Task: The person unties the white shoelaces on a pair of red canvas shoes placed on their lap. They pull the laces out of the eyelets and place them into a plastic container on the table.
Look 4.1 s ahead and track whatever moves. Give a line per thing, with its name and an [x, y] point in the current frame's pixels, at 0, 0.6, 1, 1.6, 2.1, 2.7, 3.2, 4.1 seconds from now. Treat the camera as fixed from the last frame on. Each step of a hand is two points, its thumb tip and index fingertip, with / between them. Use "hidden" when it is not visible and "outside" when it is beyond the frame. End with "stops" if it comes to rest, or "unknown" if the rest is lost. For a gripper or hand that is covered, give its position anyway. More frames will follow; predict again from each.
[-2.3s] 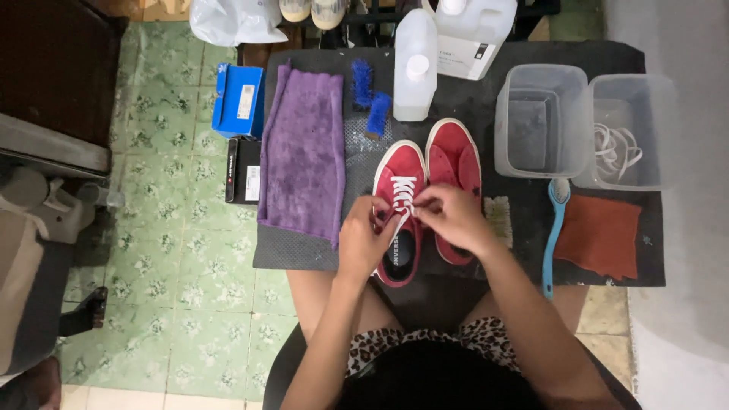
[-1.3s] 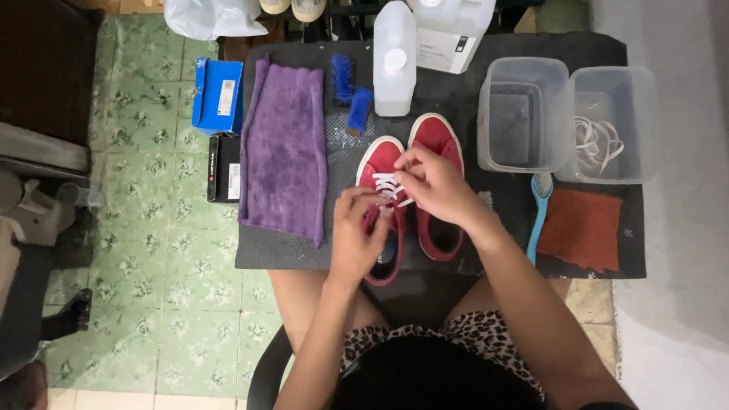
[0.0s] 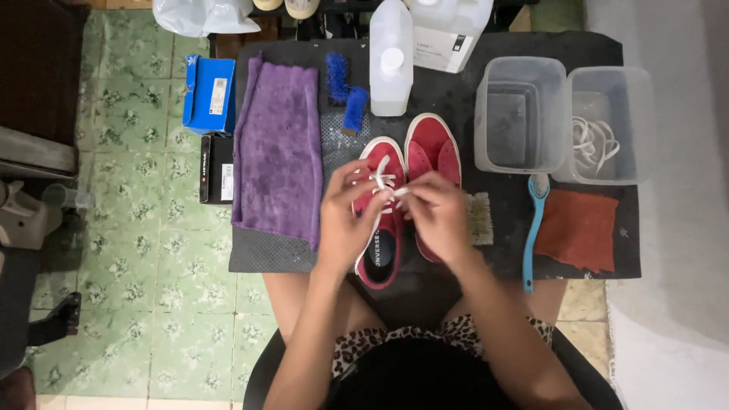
left hand: [385, 189]/[387, 183] [380, 207]/[378, 204] [384, 210]/[379, 206] [369, 192]/[364, 193] [376, 206]/[373, 202] [370, 195]/[371, 196] [367, 202]/[359, 181] [352, 176]/[340, 153]
right hand: [400, 191]/[398, 192] [393, 226]/[391, 212] [396, 222]/[396, 210] [398, 220]/[391, 213] [399, 221]/[391, 213] [402, 221]/[391, 211] [403, 220]/[391, 211] [409, 223]/[399, 214]

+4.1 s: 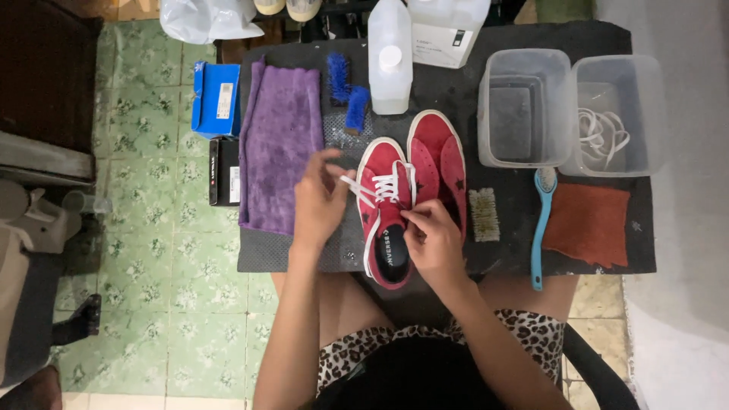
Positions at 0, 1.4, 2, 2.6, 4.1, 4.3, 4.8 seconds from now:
white shoelace: [382, 190] [366, 203] [381, 199] [379, 199] [380, 200] [377, 199] [384, 198]
left hand: [353, 178]/[340, 156] [275, 197]/[263, 195] [409, 324]/[384, 318] [378, 206]/[374, 203] [364, 199]/[368, 207] [357, 195]/[358, 203] [362, 197]/[361, 204]
right hand: [411, 224]/[402, 214] [412, 222]/[402, 214] [391, 205]/[392, 209] [387, 207]/[389, 204] [393, 196]/[408, 202] [396, 204]/[406, 209] [422, 186]/[424, 182]

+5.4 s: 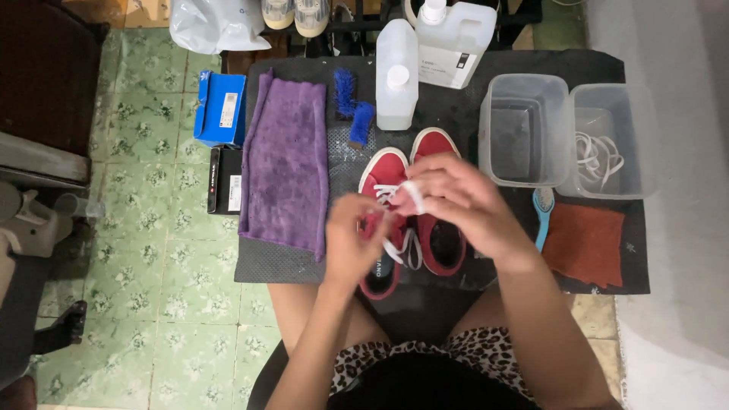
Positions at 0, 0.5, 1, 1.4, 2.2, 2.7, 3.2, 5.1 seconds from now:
white shoelace: [395, 206] [400, 197] [394, 195] [405, 180] [388, 194] [383, 195] [386, 193] hidden
left hand: [391, 214]/[378, 206] [399, 199]/[398, 198] [366, 205]/[361, 199] [381, 213]/[374, 206] [371, 203]/[373, 183] [358, 194]/[357, 195] [353, 188]/[355, 187] unknown
right hand: [425, 204]/[407, 165] [424, 200]/[420, 177] [421, 182]/[415, 181] [480, 141]/[473, 145] [402, 230]/[406, 209] [397, 231]/[400, 222] [404, 231]/[408, 223] [369, 214]/[367, 211]

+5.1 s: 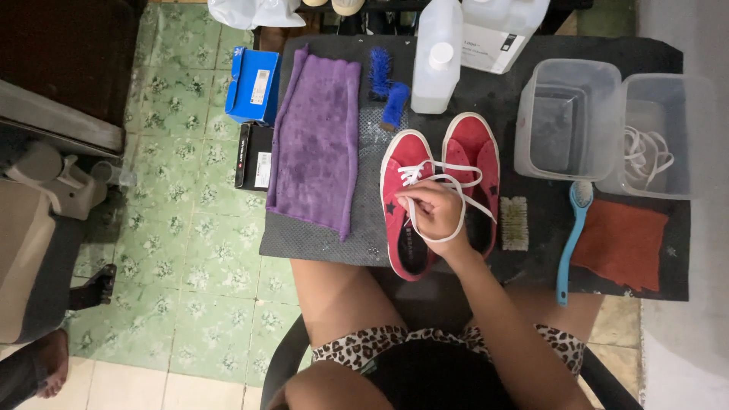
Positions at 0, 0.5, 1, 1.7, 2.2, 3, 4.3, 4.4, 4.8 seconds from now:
white shoelace: hidden [440, 187] [462, 155] [431, 176] [439, 177] [416, 188] [421, 202] [422, 202] [421, 194]
right hand: [398, 197]/[397, 194] [476, 206]/[417, 179] [476, 144]/[439, 146] [420, 184]/[417, 164] [404, 249]/[395, 254] [429, 178]/[422, 172] [413, 182]/[417, 185] [413, 178]/[416, 188] [421, 185]/[425, 185]

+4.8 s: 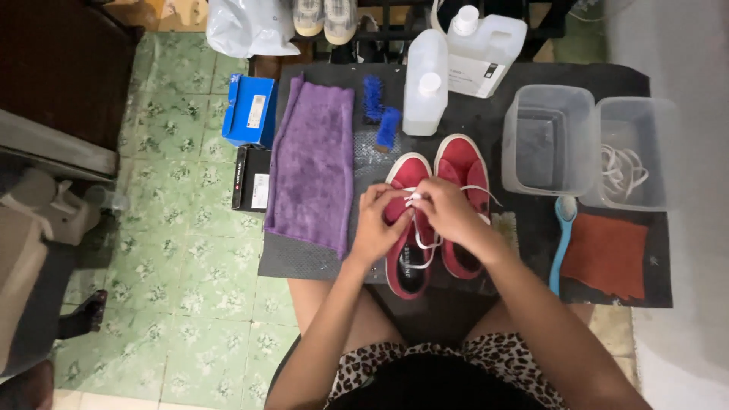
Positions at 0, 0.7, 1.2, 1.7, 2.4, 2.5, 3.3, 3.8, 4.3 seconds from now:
white shoelace: [417, 212] [436, 207] [445, 194] [421, 198] [436, 207] [438, 207] [416, 204] [416, 193] [419, 180]
left hand: [411, 213]/[409, 194] [435, 202]/[428, 194] [443, 212]/[414, 175] [423, 187]/[427, 183] [410, 209]/[407, 205] [408, 207]/[404, 203] [408, 208]/[401, 188] [412, 202]/[403, 187] [421, 192]/[408, 174]
right hand: [416, 203]/[420, 203] [427, 170]/[423, 163] [451, 170]/[449, 165] [419, 204]/[417, 196] [469, 242]/[450, 220] [459, 234]/[438, 214] [409, 195]/[408, 192] [406, 196]/[406, 195] [407, 187]/[411, 189]

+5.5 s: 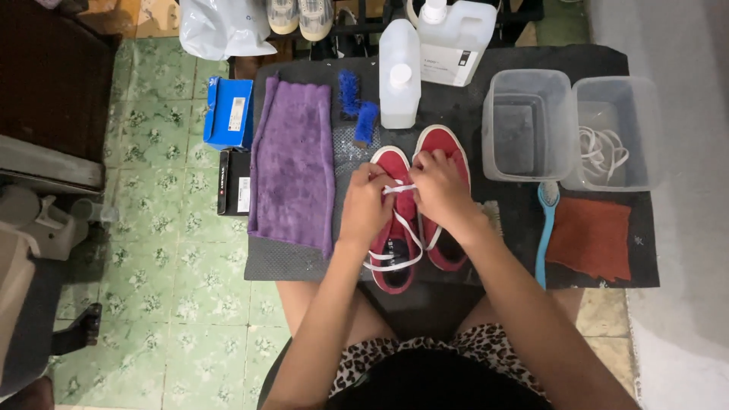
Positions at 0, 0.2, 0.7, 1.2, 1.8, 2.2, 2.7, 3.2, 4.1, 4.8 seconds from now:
white shoelace: [401, 216] [400, 215] [390, 237] [393, 220] [389, 219] [396, 211] [397, 212] [395, 205] [395, 196] [402, 190]
left hand: [393, 195]/[394, 186] [391, 200]/[394, 196] [394, 336]/[448, 314] [392, 200]/[390, 182] [391, 189]/[393, 182] [399, 188]/[389, 184] [405, 184]/[397, 184] [402, 192]/[397, 180] [408, 188]/[398, 173] [407, 180]/[395, 170]
right hand: [416, 191]/[415, 182] [414, 203]/[415, 194] [410, 206]/[407, 203] [400, 190]/[403, 189] [396, 182]/[395, 181] [401, 186]/[400, 183] [409, 196]/[405, 184] [404, 184]/[403, 182] [399, 158]/[401, 160] [411, 157]/[409, 165]

